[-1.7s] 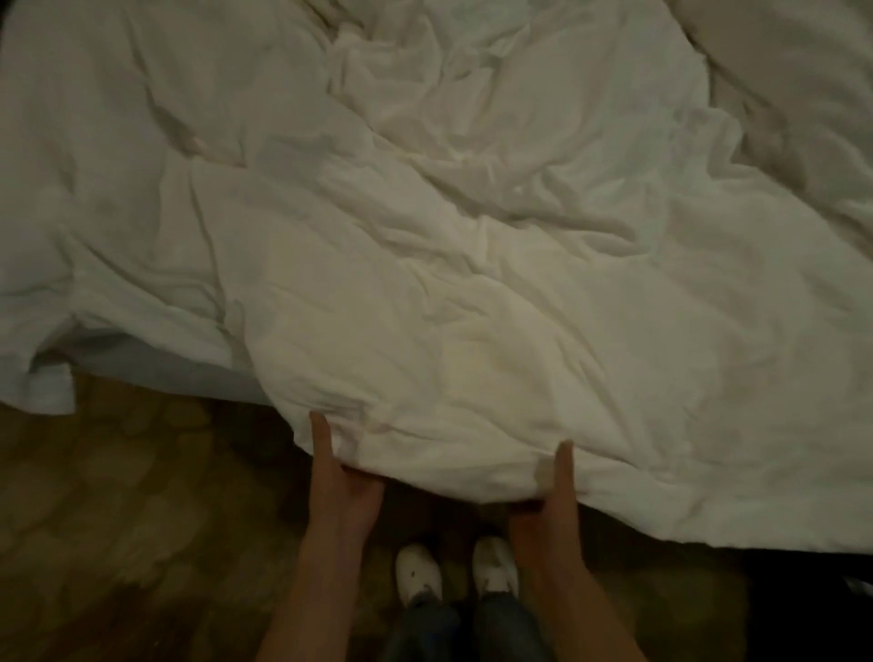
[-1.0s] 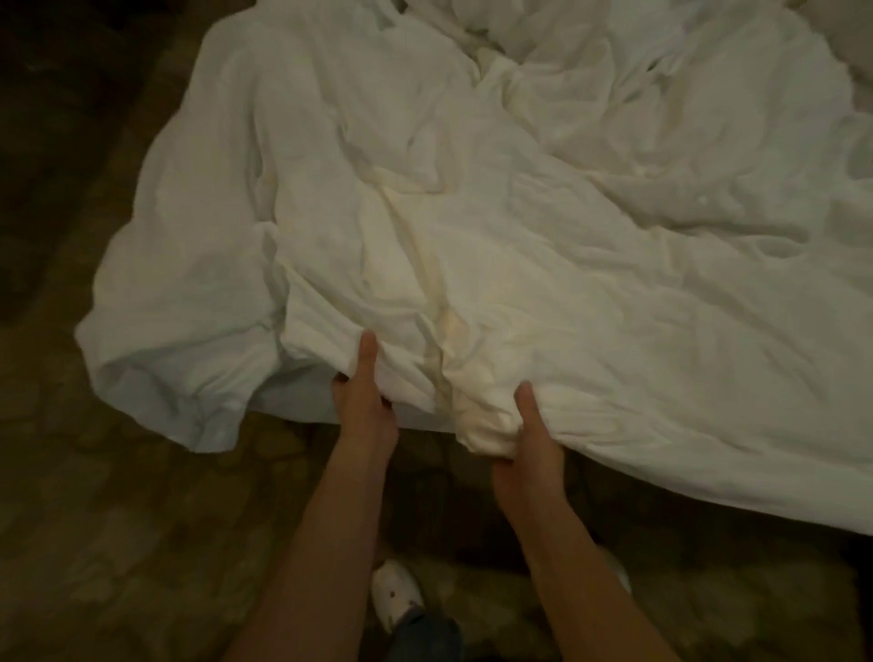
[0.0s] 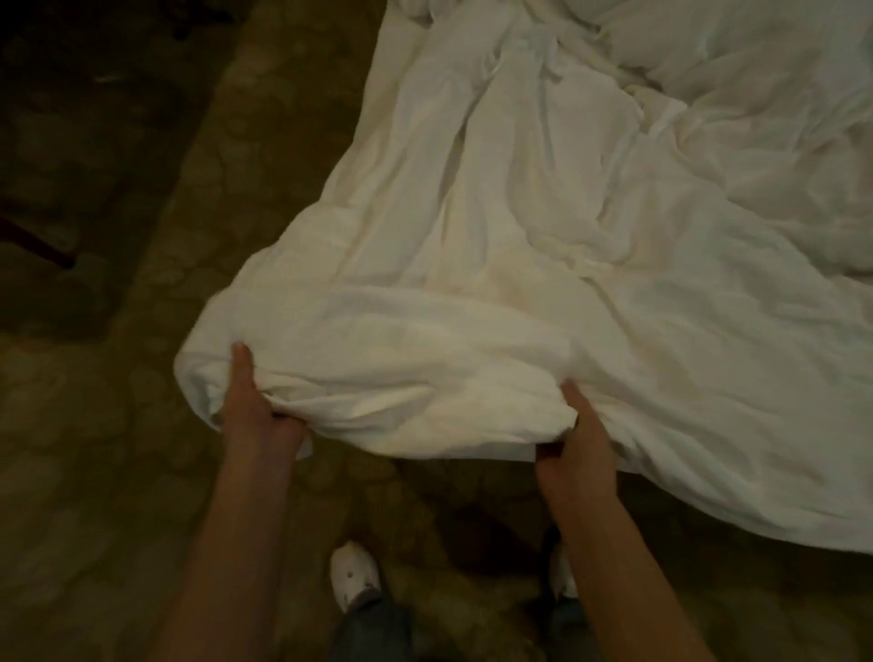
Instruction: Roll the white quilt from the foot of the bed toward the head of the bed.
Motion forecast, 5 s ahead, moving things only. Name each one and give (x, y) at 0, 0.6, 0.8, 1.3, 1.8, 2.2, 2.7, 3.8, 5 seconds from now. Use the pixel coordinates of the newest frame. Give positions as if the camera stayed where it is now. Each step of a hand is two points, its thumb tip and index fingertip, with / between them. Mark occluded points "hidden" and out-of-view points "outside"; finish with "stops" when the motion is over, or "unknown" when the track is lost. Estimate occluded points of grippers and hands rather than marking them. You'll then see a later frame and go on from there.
white quilt: (587, 259) (588, 265) (597, 277) (580, 273) (636, 269) (677, 265) (776, 275) outside outside
left hand: (247, 328)/(273, 330) (288, 344)/(279, 356) (293, 385)/(304, 397) (479, 418)/(467, 419) (714, 447)/(664, 434) (849, 466)/(775, 447) outside outside outside
right hand: (551, 382)/(571, 382) (501, 423)/(521, 429) (502, 431)/(501, 440) (670, 456)/(652, 455) (841, 465)/(779, 462) outside outside outside outside

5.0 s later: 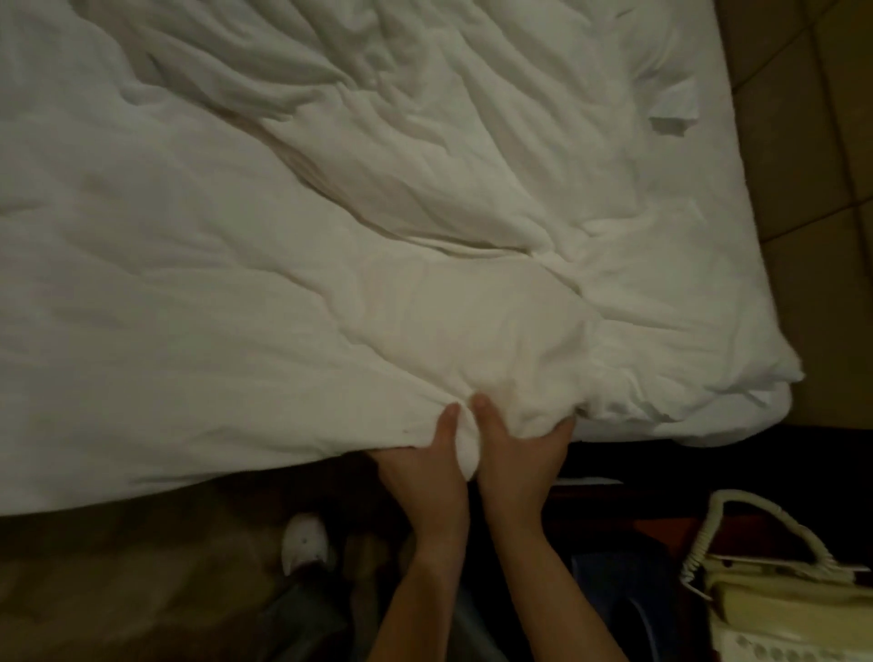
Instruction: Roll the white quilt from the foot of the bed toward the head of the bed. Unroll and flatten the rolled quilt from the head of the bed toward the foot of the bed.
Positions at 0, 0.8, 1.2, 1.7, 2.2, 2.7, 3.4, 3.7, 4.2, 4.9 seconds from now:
white quilt: (341, 232) (382, 227) (446, 182) (410, 232) (323, 168) (323, 168) (406, 150) (477, 137) (427, 116) (405, 126)
left hand: (459, 403)/(382, 388) (551, 338)/(502, 343) (654, 331)/(618, 339) (668, 412)/(634, 410) (616, 60)/(525, 46) outside outside outside outside outside
right hand: (472, 395)/(542, 376) (686, 316)/(700, 346) (811, 348)/(863, 362) (721, 386)/(804, 424) (682, 144)/(745, 153) outside outside outside/(730, 25) outside outside

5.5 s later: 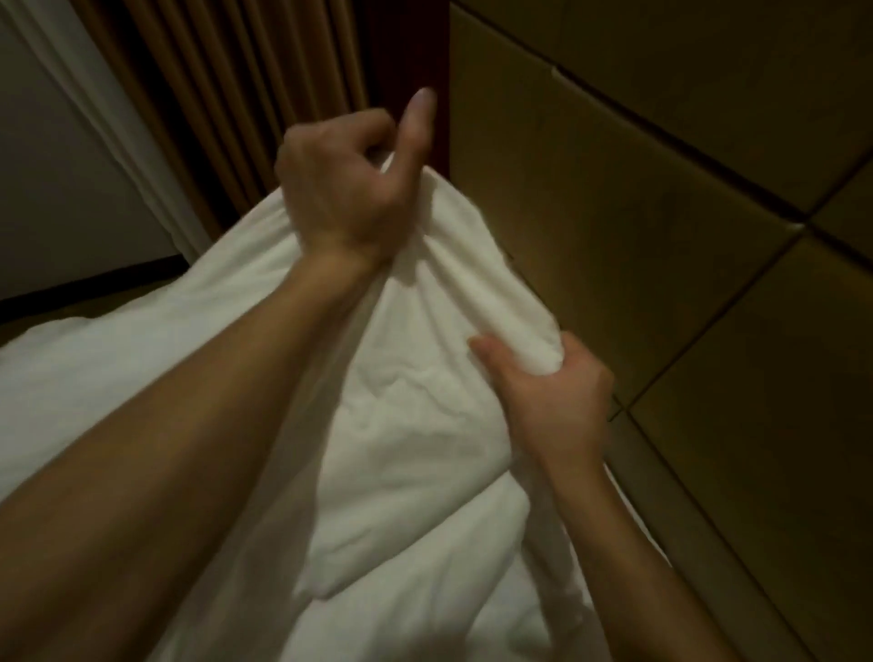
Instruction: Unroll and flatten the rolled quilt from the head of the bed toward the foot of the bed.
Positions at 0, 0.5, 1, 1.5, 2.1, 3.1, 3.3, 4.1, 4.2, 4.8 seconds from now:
white quilt: (355, 450) (267, 492) (318, 491) (316, 489) (375, 429) (370, 471) (391, 484) (421, 489) (415, 488) (296, 477)
left hand: (425, 94)/(406, 179) (462, 428)/(434, 439) (442, 355)/(408, 342) (398, 338)/(366, 358) (436, 264)/(393, 258) (601, 556)/(572, 516) (640, 598)/(583, 567) (686, 572)/(636, 544) (689, 568)/(647, 530) outside
right hand: (487, 338)/(518, 336) (481, 510)/(528, 502) (470, 461)/(513, 437) (432, 446)/(466, 454) (486, 342)/(533, 330) outside outside (669, 648)/(717, 653) outside/(729, 650) outside

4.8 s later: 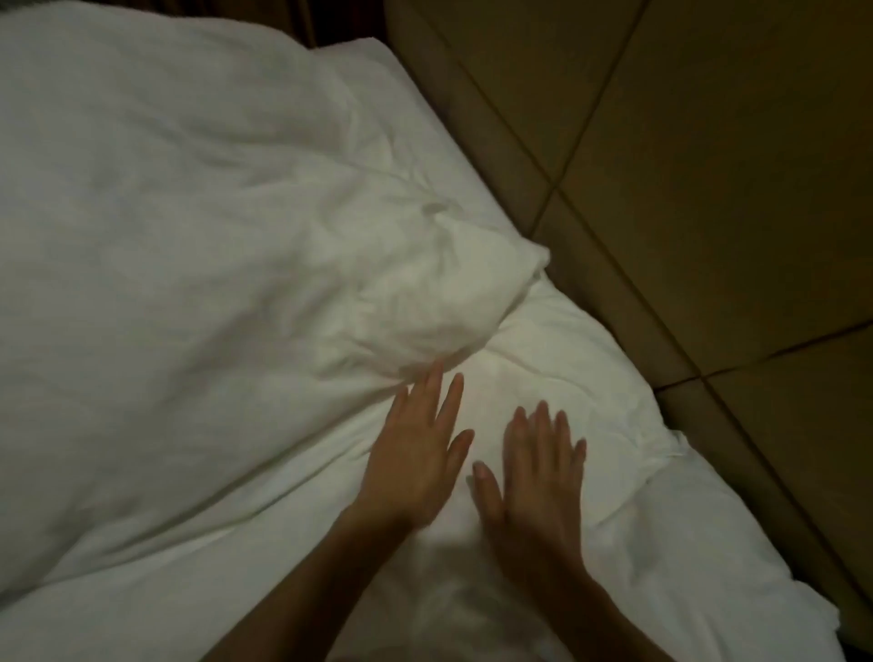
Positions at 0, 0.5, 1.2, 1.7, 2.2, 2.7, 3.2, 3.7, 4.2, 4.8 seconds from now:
white quilt: (273, 328) (273, 328) (273, 328) (273, 328) (273, 328) (273, 328) (273, 328) (273, 328) (273, 328) outside
left hand: (453, 446)/(438, 393) outside unknown
right hand: (459, 471)/(499, 424) outside/(81, 661) unknown

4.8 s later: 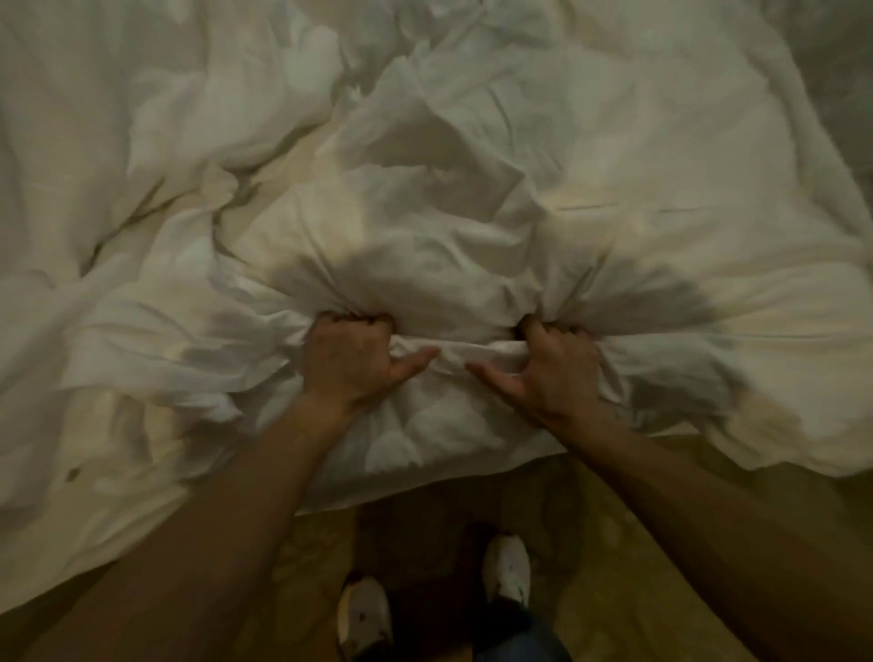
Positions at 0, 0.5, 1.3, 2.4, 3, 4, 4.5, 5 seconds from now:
white quilt: (423, 232) (403, 217) (368, 239) (15, 273) outside outside outside outside
left hand: (435, 346)/(377, 356) (370, 446)/(329, 393) (324, 469)/(299, 480) outside outside outside outside outside
right hand: (471, 359)/(522, 344) (438, 460)/(497, 405) (405, 441)/(463, 448) outside/(53, 419) outside outside outside outside

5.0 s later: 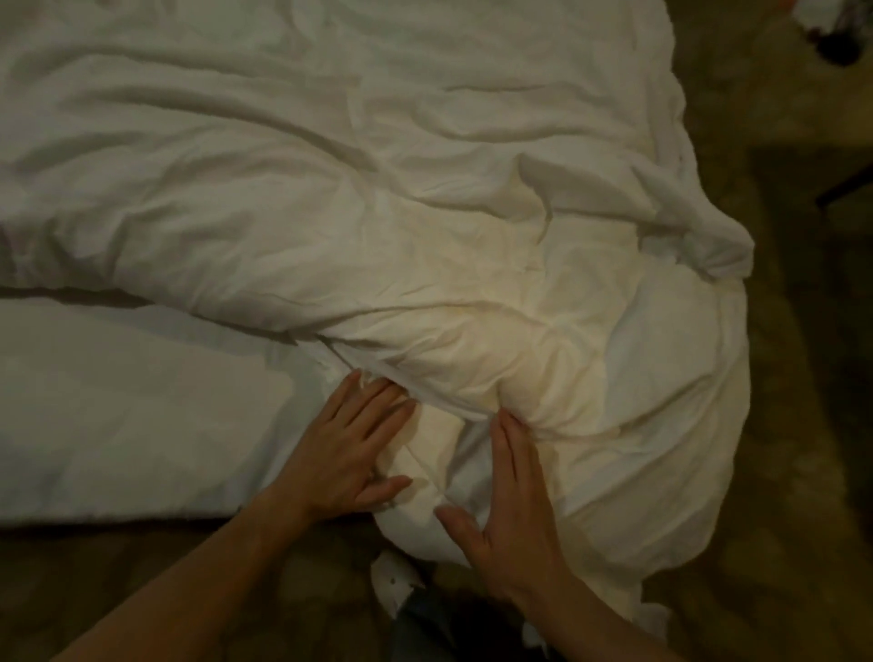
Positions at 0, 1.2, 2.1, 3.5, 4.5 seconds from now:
white quilt: (409, 205) (442, 308) (500, 341) (291, 295) (161, 340)
left hand: (415, 464)/(403, 398) (536, 533)/(478, 529) (587, 554)/(594, 482) (282, 462)/(290, 441) (127, 506)/(156, 442)
right hand: (438, 495)/(493, 417) (554, 559)/(573, 535) (610, 574)/(648, 525) (276, 480)/(317, 459) (92, 559)/(172, 485)

